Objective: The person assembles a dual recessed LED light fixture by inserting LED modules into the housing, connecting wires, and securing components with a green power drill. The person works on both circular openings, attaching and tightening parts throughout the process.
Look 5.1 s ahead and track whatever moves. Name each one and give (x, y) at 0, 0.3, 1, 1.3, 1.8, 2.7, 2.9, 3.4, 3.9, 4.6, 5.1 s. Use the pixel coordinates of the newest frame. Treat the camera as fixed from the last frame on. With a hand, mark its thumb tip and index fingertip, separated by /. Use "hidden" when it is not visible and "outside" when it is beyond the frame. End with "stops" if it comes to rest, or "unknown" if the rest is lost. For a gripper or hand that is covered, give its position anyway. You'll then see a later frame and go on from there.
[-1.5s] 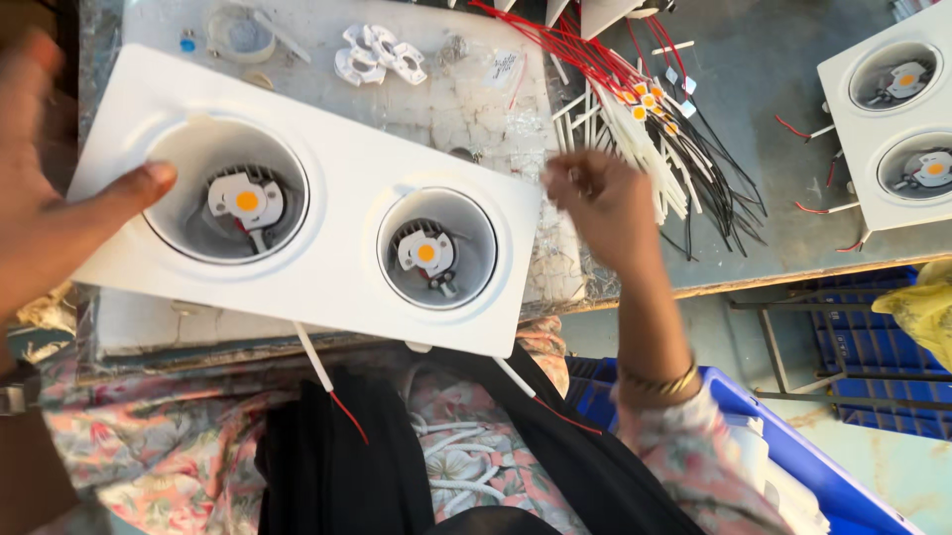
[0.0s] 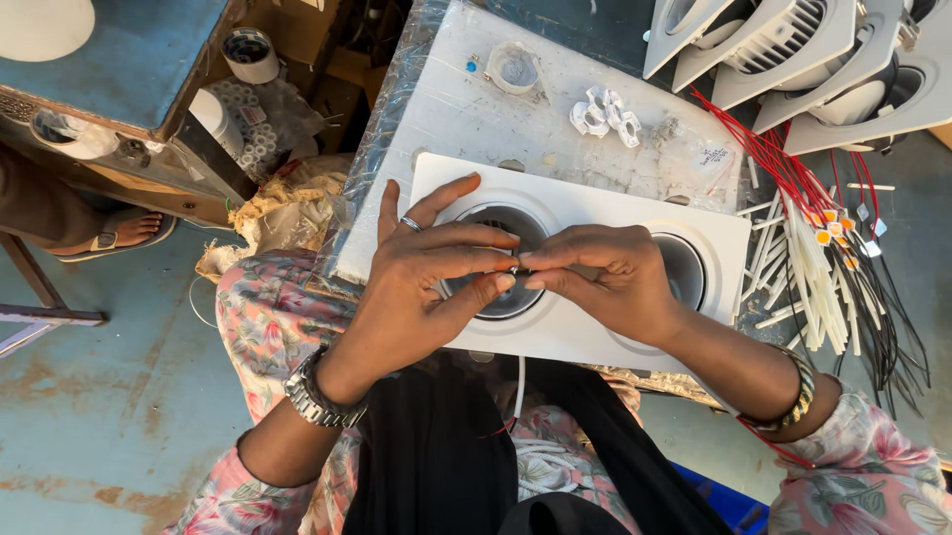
green power drill: hidden hidden hidden hidden hidden (774, 12) (746, 103) (684, 126) (712, 150) (697, 142) (693, 149)
small black clip with screw: (518, 269) (522, 272) (510, 267) (511, 262) hidden hidden hidden (508, 271) (496, 283) stops
left hand: (508, 288)/(514, 270) (509, 286)/(512, 268) (500, 283)/(499, 275) (504, 281)/(494, 270) (468, 265)/(462, 286) (469, 254)/(460, 276) (467, 250)/(462, 271) (482, 267)/(477, 279) (462, 262)/(459, 273) (471, 262)/(463, 276) (472, 260)/(464, 276)
right hand: (540, 281)/(529, 257) (549, 277)/(532, 263) (533, 277)/(522, 260) (538, 270)/(526, 245) (760, 169)/(755, 140) outside outside/(797, 31) (866, 93)/(681, 96) (915, 178)/(690, 148) (807, 170)/(631, 133) (789, 189)/(615, 136)

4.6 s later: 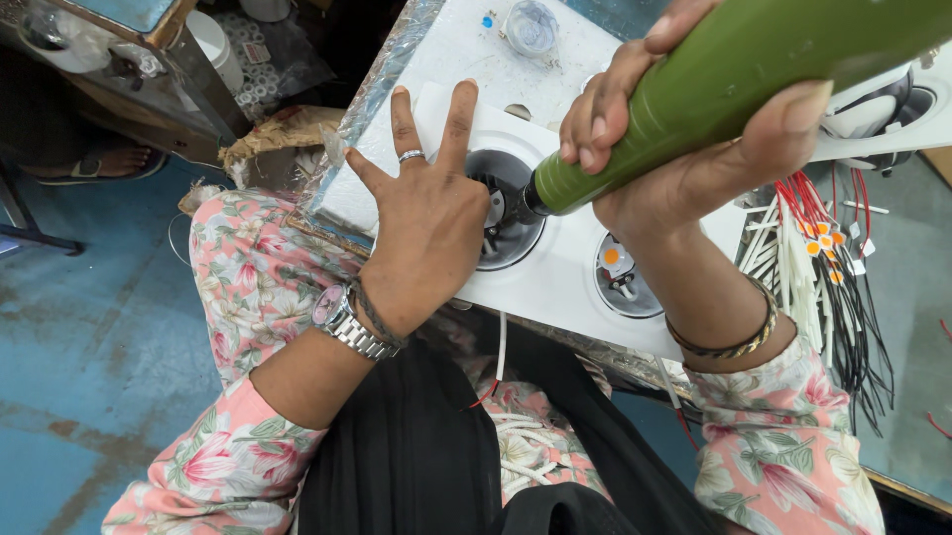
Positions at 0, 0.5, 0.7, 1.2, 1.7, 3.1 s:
green power drill: (721, 86) (717, 82) (720, 87) (743, 109) (720, 69) (690, 119)
left hand: (468, 213)/(458, 226) (469, 211)/(459, 226) (465, 213)/(457, 228) (462, 215)/(456, 230) (485, 329)/(449, 262) (457, 292)/(473, 260)
right hand: (833, 121)/(654, 75) (814, 126)/(636, 69) (766, 139)/(612, 79) (686, 230)/(570, 121) (929, 84)/(694, 38) (678, 263)/(521, 127)

